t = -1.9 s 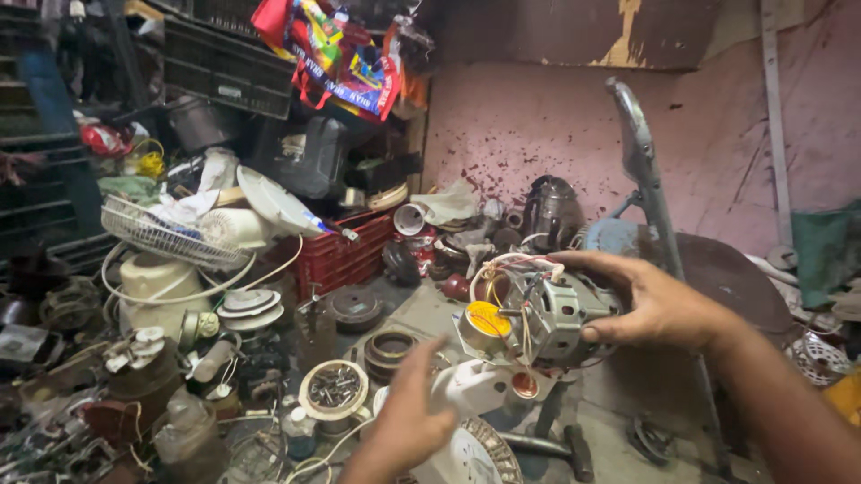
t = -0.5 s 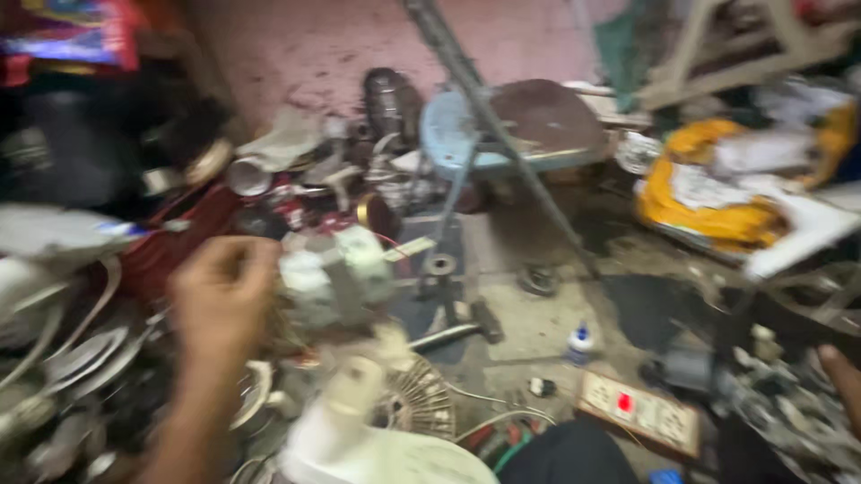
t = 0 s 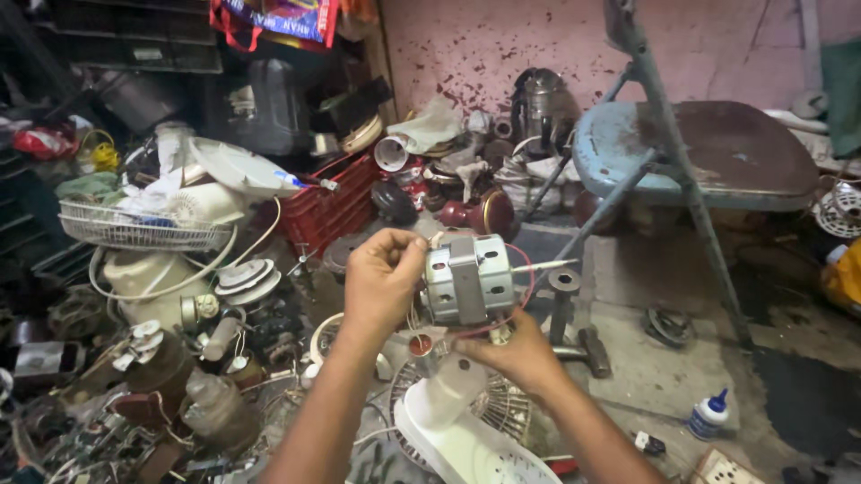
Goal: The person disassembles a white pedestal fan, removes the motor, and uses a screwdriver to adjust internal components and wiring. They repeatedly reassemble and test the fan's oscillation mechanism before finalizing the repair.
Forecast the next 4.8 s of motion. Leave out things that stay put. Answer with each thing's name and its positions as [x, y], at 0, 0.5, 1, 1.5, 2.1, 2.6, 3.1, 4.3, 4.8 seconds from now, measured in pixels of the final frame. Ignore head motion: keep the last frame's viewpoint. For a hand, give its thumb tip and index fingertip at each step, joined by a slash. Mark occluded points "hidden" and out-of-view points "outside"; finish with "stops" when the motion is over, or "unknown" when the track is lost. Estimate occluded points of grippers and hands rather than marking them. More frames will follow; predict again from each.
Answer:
white fan body with exposed metal motor: [464, 285] [506, 221] [503, 254] [488, 226] [444, 208] [434, 210] [438, 206] [441, 238] [432, 245]
left hand: [418, 243]/[421, 247] [467, 164]/[464, 170] [483, 196]/[481, 200] [457, 161]/[453, 169] [410, 157]/[409, 159] [399, 154]/[397, 156] [405, 156]/[401, 164] [427, 184]/[429, 174] [424, 183]/[428, 179]
right hand: [466, 348]/[478, 313] [477, 287]/[486, 249] [472, 305]/[481, 269] [470, 278]/[477, 252] [452, 257]/[460, 224] [588, 314]/[613, 253] outside [446, 199]/[448, 143] [432, 211]/[433, 182]

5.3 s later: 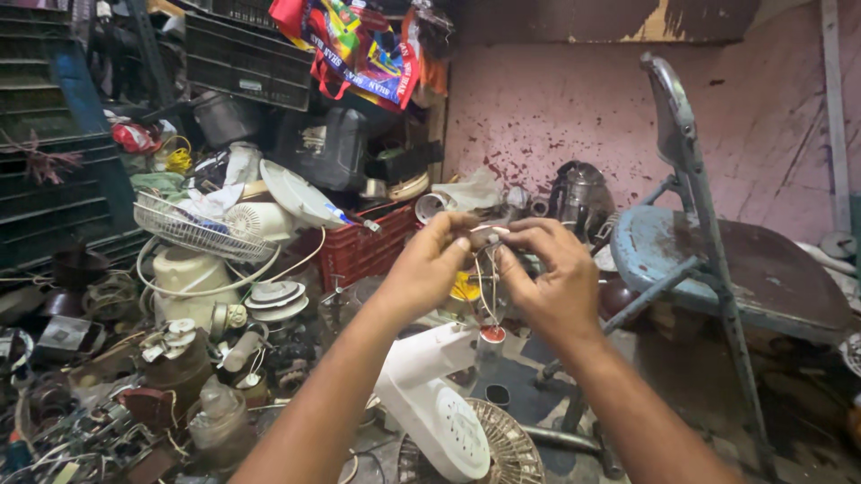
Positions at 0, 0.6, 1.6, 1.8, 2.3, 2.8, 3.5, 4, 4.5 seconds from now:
left hand: [471, 237]/[481, 222] [486, 251]/[470, 253] [467, 244]/[470, 230] [460, 245]/[463, 238] [442, 236]/[454, 241] [449, 240]/[449, 237] [457, 248]/[457, 236] [455, 241]/[451, 241] [437, 240]/[435, 235]
right hand: [501, 250]/[506, 236] [509, 244]/[512, 229] [517, 249]/[519, 234] [517, 248]/[518, 232] [520, 245]/[521, 231] [517, 245]/[520, 230] [511, 247]/[511, 230] [463, 238]/[451, 228] [457, 230]/[455, 229]

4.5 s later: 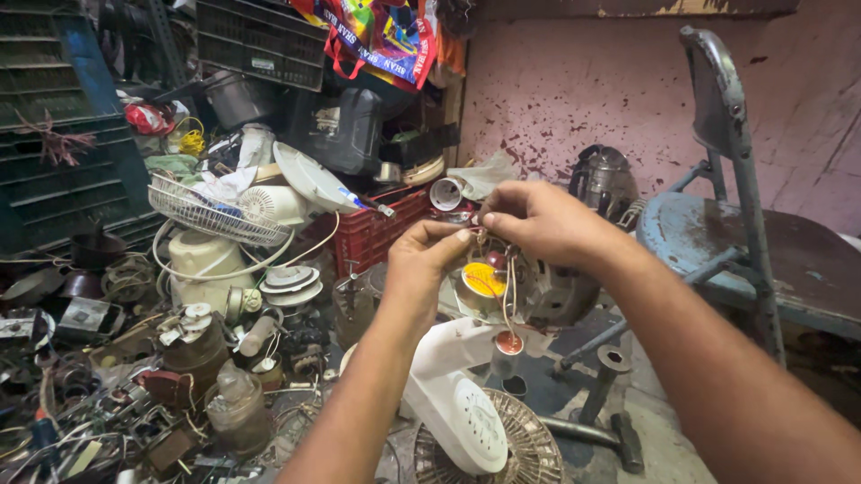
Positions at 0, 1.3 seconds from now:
right hand: [485, 224]/[482, 223] [484, 243]/[480, 239]

